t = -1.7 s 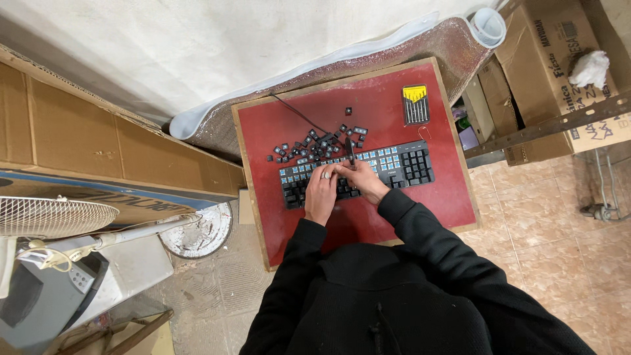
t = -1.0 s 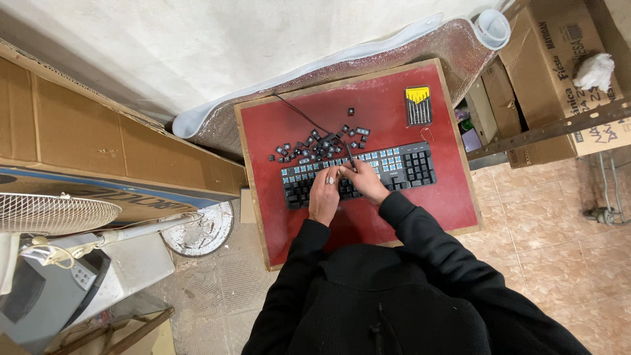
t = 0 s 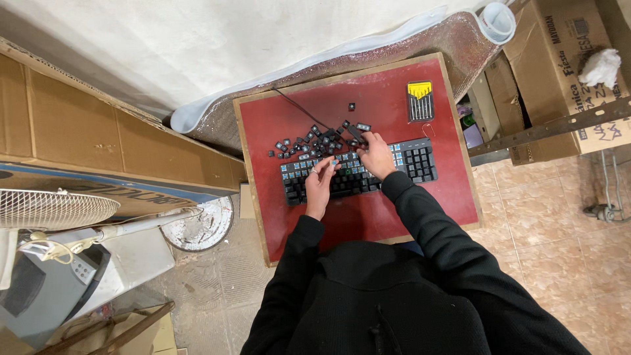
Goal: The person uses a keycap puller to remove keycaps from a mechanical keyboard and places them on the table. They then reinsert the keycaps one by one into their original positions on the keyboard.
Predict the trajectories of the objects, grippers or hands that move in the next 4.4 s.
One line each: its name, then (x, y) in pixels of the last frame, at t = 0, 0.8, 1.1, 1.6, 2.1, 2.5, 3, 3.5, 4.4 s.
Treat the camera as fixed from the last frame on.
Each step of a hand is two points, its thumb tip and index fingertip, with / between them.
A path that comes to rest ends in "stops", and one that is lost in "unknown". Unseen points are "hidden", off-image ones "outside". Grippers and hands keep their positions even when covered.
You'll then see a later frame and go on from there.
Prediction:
black-handled wire keycap puller: (356, 134) (348, 168) (345, 169) (343, 169) (342, 170) (343, 167) (366, 146) (358, 164) (351, 173)
left hand: (332, 166)/(333, 158) (329, 176)/(333, 170) (336, 179)/(339, 176) (341, 185)/(343, 181) (340, 186)/(340, 182) (337, 186)/(343, 179) (336, 182)/(336, 168) (336, 194)/(327, 168) (337, 195)/(326, 169)
right hand: (357, 150)/(361, 137) (358, 172)/(355, 167) (355, 172)/(351, 167) (355, 173)/(350, 166) (355, 175)/(351, 168) (348, 174)/(351, 165) (361, 155)/(364, 159) (345, 168)/(347, 165) (341, 173)/(346, 172)

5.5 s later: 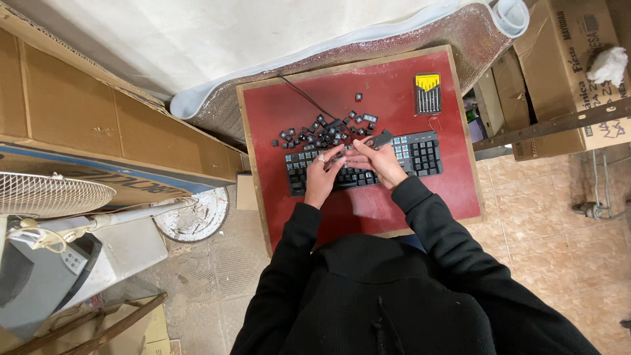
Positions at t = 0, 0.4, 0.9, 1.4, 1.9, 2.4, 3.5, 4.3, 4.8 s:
black-handled wire keycap puller: (376, 142) (372, 145) (365, 150) (367, 150) (363, 156) (345, 166) (347, 167) (358, 140) (368, 139)
small black keycap: (348, 148) (339, 159) (335, 164) (349, 168) (314, 145) hidden hidden hidden hidden
left hand: (344, 159)/(342, 143) (343, 165)/(342, 153) (331, 154)/(335, 153) (348, 169)/(348, 163) (314, 147)/(316, 141) (336, 182)/(328, 160) (339, 187)/(329, 157) (337, 173)/(328, 149) (340, 162)/(340, 150)
right hand: (353, 142)/(352, 147) (357, 141)/(351, 151) (348, 147)/(343, 156) (353, 150)/(349, 159) (350, 163)/(349, 158) (341, 168)/(339, 164) (343, 170)/(341, 165) (340, 149)/(343, 150) (356, 139)/(354, 145)

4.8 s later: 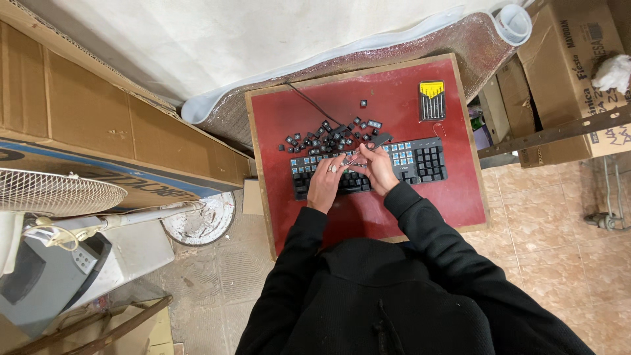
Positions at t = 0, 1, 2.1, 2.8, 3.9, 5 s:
black-handled wire keycap puller: (373, 144) (343, 158) (347, 164) (340, 167) stops
left hand: (345, 166)/(344, 154) (337, 168)/(333, 166) (341, 177)/(341, 169) (338, 182)/(339, 175) (341, 181)/(338, 177) (343, 182)/(335, 185)
right hand: (361, 144)/(358, 150) (338, 162)/(340, 171) (347, 173)/(352, 166) (349, 173)/(351, 168) stops

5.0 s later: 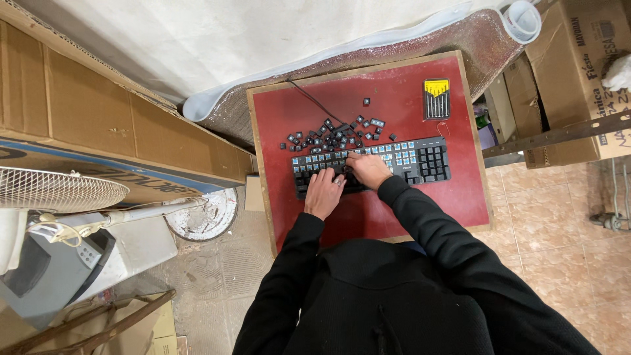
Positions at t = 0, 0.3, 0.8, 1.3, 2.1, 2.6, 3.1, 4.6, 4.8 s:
black-handled wire keycap puller: (342, 168) (362, 138) (360, 159) (347, 161) (347, 179) (349, 171) (357, 166) (371, 151) (368, 152)
left hand: (345, 180)/(337, 184) (335, 176)/(333, 166) (336, 183)/(335, 165) (337, 184)/(336, 165) (338, 187)/(336, 166) (340, 188)/(334, 165) (339, 187)/(334, 164) (340, 170)/(329, 147) (337, 163)/(337, 153)
right hand: (353, 169)/(349, 165) (355, 149)/(360, 157) (349, 165)/(350, 163) (340, 166)/(345, 163) (341, 176)/(342, 176) (341, 171)/(343, 170) (348, 168)/(348, 166) (344, 156)/(349, 155) (344, 156)/(346, 157)

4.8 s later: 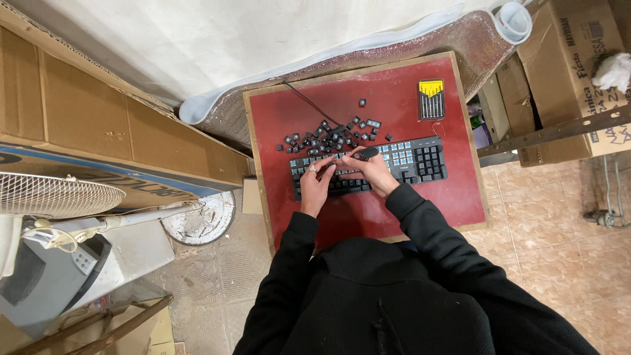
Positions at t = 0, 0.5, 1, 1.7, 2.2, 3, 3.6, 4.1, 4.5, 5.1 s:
black-handled wire keycap puller: (364, 154) (364, 154) (359, 153) (358, 159) (362, 159) (343, 173) (335, 171) (348, 149) (359, 145) (362, 139)
small black keycap: (335, 161) (339, 172) (337, 166) (335, 161) (329, 164) (313, 155) hidden hidden hidden hidden
left hand: (333, 166)/(333, 155) (338, 172)/(338, 172) (339, 167)/(336, 168) (332, 163)/(336, 153) (329, 165)/(330, 159) (315, 167)/(315, 154) (333, 194)/(319, 165) (334, 189)/(317, 161) (328, 169)/(327, 154) (338, 167)/(335, 156)
right hand: (340, 158)/(342, 159) (345, 158)/(345, 165) (351, 150)/(343, 157) (339, 159)/(335, 157) (342, 163)/(340, 160) (337, 175)/(332, 171) (330, 172)/(331, 171) (334, 156)/(336, 155) (339, 151)/(340, 152) (354, 137)/(349, 147)

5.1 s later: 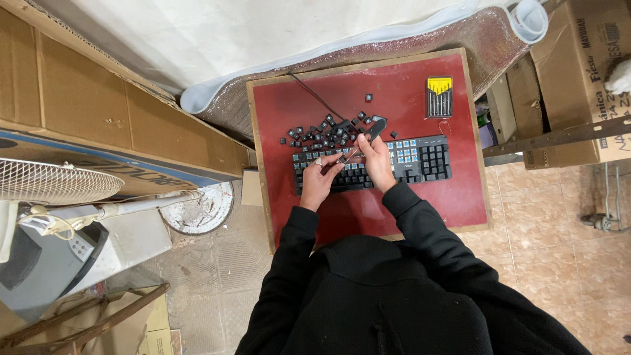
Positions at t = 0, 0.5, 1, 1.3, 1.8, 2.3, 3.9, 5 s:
black-handled wire keycap puller: (369, 136) (406, 127) (395, 132) (380, 132) (369, 129) (375, 125) (382, 123) (385, 125)
small black keycap: (341, 161) (322, 159) hidden hidden hidden hidden hidden hidden
left hand: (343, 164)/(340, 153) (318, 160)/(317, 153) (336, 170)/(336, 168) (335, 172)/(333, 168) (331, 169)/(329, 169) (336, 167)/(328, 171) (336, 163)/(329, 170) (335, 170)/(332, 168)
right hand: (361, 134)/(354, 144) (402, 121)/(392, 129) (385, 131)/(380, 139) (366, 133)/(365, 136) (356, 129)/(354, 130) (357, 138)/(362, 131) (364, 133)/(367, 129) (366, 134)/(368, 129)

